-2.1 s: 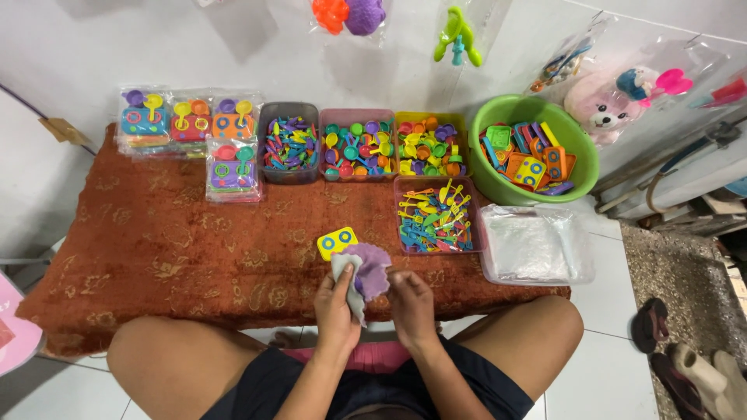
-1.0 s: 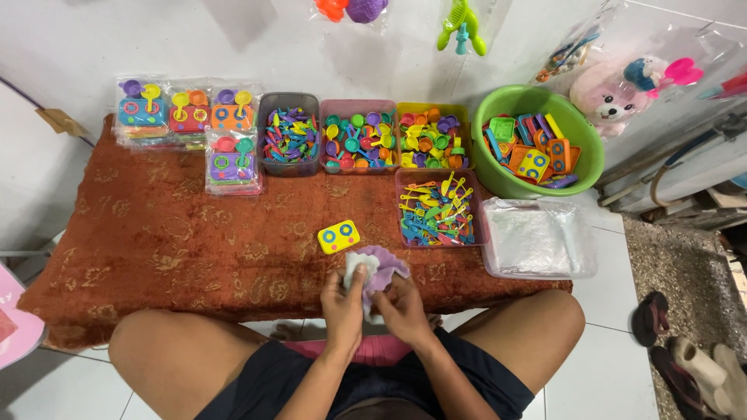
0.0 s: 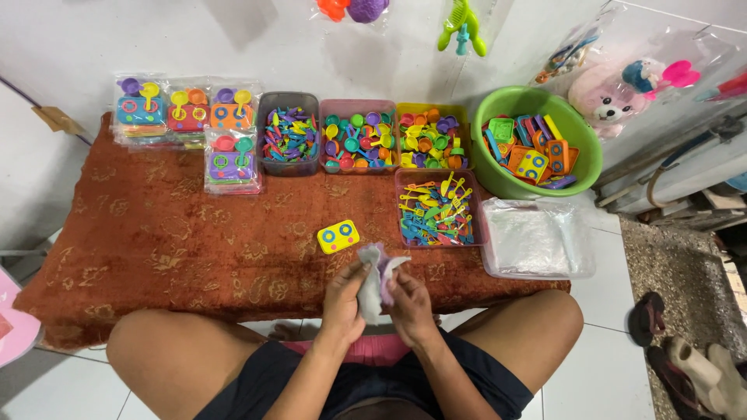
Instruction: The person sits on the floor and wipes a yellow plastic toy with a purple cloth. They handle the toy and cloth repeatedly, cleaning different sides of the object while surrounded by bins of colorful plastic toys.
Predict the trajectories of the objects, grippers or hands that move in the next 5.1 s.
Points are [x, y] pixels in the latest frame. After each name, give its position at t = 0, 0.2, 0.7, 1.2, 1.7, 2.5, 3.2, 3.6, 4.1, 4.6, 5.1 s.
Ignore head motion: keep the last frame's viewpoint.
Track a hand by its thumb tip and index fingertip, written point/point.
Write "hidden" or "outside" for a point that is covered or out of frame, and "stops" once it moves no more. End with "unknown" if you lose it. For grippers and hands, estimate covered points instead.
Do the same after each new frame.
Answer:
purple and gray cloth: [377, 280] [380, 269] [394, 259] [392, 268] [392, 269] [374, 274] [377, 272] [381, 282] stops
small purple toy pot: hidden hidden hidden hidden hidden hidden hidden [389, 275] [385, 299] [384, 271] [383, 277]
left hand: [374, 263]/[374, 261] [371, 262]/[371, 260] [385, 275]/[381, 261] [390, 290]/[392, 265] [381, 286]/[392, 265] [365, 261]/[362, 270] [374, 277]/[373, 265] [378, 270]/[383, 268] [387, 271]/[383, 270] [355, 262]/[366, 268] [339, 265]/[355, 266]
right hand: [383, 272]/[384, 281] [381, 278]/[383, 282] [390, 274]/[394, 276] [396, 268]/[398, 287] [397, 277]/[390, 268] [370, 296]/[376, 297] [385, 284]/[386, 280] [393, 276]/[388, 281] [392, 284]/[382, 291] [382, 279]/[390, 280] [382, 286]/[389, 279]

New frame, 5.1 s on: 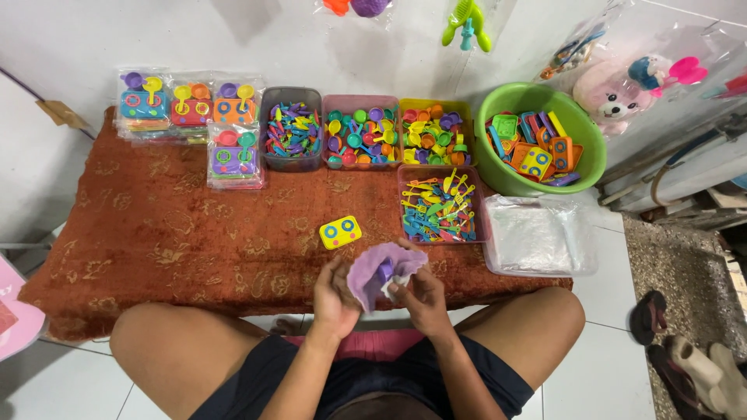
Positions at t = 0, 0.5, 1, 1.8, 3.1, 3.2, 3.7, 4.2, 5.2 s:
small purple toy pot: [384, 272] hidden hidden [381, 267] [382, 286] [380, 288] hidden hidden hidden
left hand: [340, 260]/[356, 261] [387, 276]/[386, 273] [392, 267]/[387, 255] [376, 260]/[382, 271] [377, 266]/[377, 272] [378, 266]/[377, 274] [385, 265]/[388, 262] [393, 271]/[389, 258] [382, 263]/[384, 264]
right hand: [384, 282]/[391, 274] [402, 275]/[395, 256] [382, 280]/[379, 270] [383, 283]/[382, 278] [396, 274]/[392, 281] [390, 274]/[387, 285] [391, 280]/[388, 271] [404, 267]/[388, 262] [382, 267]/[385, 285]

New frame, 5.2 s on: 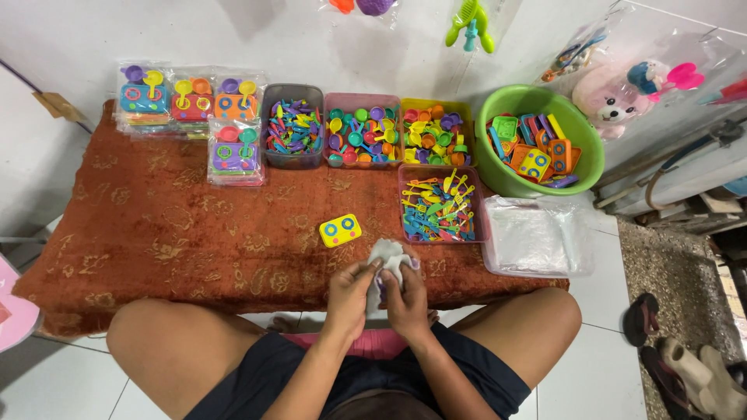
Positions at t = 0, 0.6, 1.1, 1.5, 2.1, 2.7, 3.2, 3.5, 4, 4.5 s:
purple and gray cloth: [389, 265] [383, 254] [373, 256] [357, 247] [351, 236] [325, 238] [314, 238] [320, 240] [331, 251] [334, 243]
small purple toy pot: hidden hidden hidden hidden hidden [351, 251] [371, 191] [362, 204] stops
left hand: [383, 261]/[386, 262] [377, 259]/[384, 250] [359, 250]/[369, 258] [344, 245]/[353, 240] [345, 248]/[345, 225] [310, 240]/[323, 231] [299, 251]/[303, 234] [313, 247]/[316, 230] [308, 266]/[315, 259] [322, 252]/[331, 241]
right hand: [384, 265]/[387, 282] [382, 270]/[390, 284] [367, 274]/[370, 276] [362, 262]/[360, 254] [350, 255]/[348, 250] [356, 240]/[355, 239] [376, 190]/[375, 190] [364, 192]/[359, 200] [357, 134]/[363, 136] [364, 149]/[361, 159]

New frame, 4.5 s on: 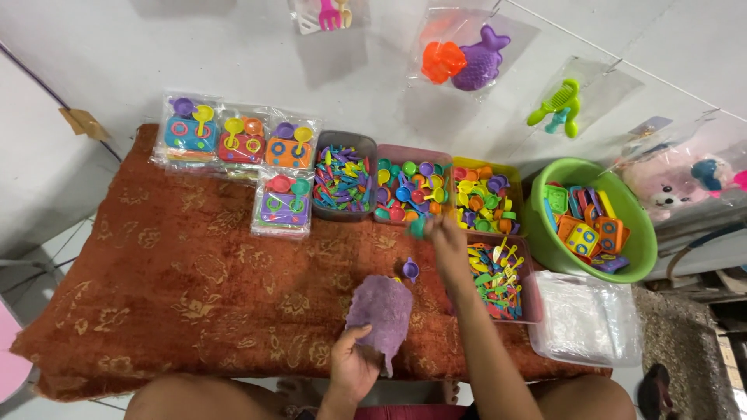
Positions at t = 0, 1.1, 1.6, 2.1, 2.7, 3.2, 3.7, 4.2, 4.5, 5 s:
purple and gray cloth: [381, 315] [419, 360] [421, 388] [422, 367] [437, 369] [438, 354] [439, 366] [445, 370] [441, 359] [439, 361]
small teal toy pan: [417, 229] hidden [443, 370] [427, 335] [428, 334] [429, 333] hidden hidden hidden hidden
left hand: [369, 326]/[377, 311] [410, 352]/[409, 330] [415, 359]/[420, 357] [416, 347]/[420, 336] [422, 371]/[433, 349] [414, 360]/[420, 336] [429, 377]/[439, 353] [434, 374]/[440, 357] [419, 377]/[437, 347] [420, 364]/[426, 342]
right hand: [430, 223]/[426, 233] [426, 358]/[429, 362] [440, 373]/[437, 376] [446, 342]/[418, 352] [443, 351]/[435, 342] [462, 343]/[442, 330] [442, 357]/[440, 357] [447, 360]/[450, 367] [444, 360]/[441, 359] [445, 359]/[439, 355]

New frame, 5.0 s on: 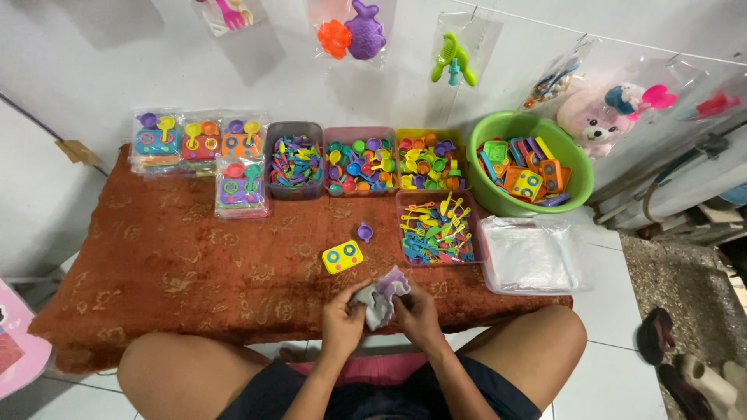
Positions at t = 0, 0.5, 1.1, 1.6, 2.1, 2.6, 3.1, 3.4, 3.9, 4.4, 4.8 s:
purple and gray cloth: [383, 296] [378, 296] [382, 298] [379, 293] [371, 277] [367, 274] [364, 283] [367, 280] [370, 283] [376, 288] [382, 282]
left hand: [366, 301]/[370, 282] [365, 298]/[369, 275] [367, 306]/[379, 283] [364, 293]/[375, 287] [359, 288]/[358, 272] [361, 292]/[363, 284] [364, 291]/[364, 279] [366, 290]/[366, 277] [365, 288]/[367, 279] [368, 291]/[374, 294] [361, 285]/[361, 273]
right hand: [388, 294]/[382, 291] [384, 294]/[376, 289] [387, 294]/[386, 298] [394, 292]/[387, 275] [378, 295]/[376, 290] [378, 298]/[370, 289] [378, 301]/[370, 295] [382, 301]/[369, 286] [385, 301]/[371, 284] [385, 287]/[389, 284] [402, 278]/[396, 281]

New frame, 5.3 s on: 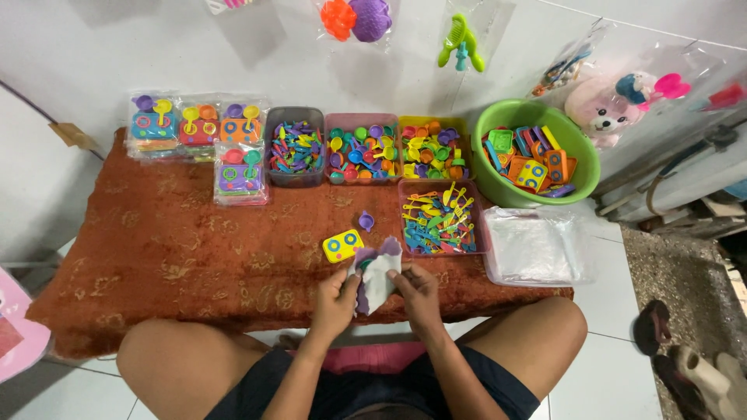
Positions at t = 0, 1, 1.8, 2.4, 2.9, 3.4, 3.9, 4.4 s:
purple and gray cloth: [376, 275] [355, 265] [379, 262] [371, 269] [375, 272] [378, 273] [373, 290] [369, 284]
left hand: [361, 268]/[363, 288] [348, 252]/[347, 243] [358, 267]/[367, 246] [357, 272]/[357, 246] [354, 264]/[352, 243] [355, 273]/[358, 252] [360, 275]/[370, 259] [351, 272]/[369, 258]
right hand: [388, 271]/[387, 268] [364, 256]/[358, 256] [391, 254]/[381, 258] [373, 277]/[373, 260] [381, 266]/[381, 253] [385, 273]/[388, 261] [387, 286]/[380, 286] [378, 282]/[378, 283]

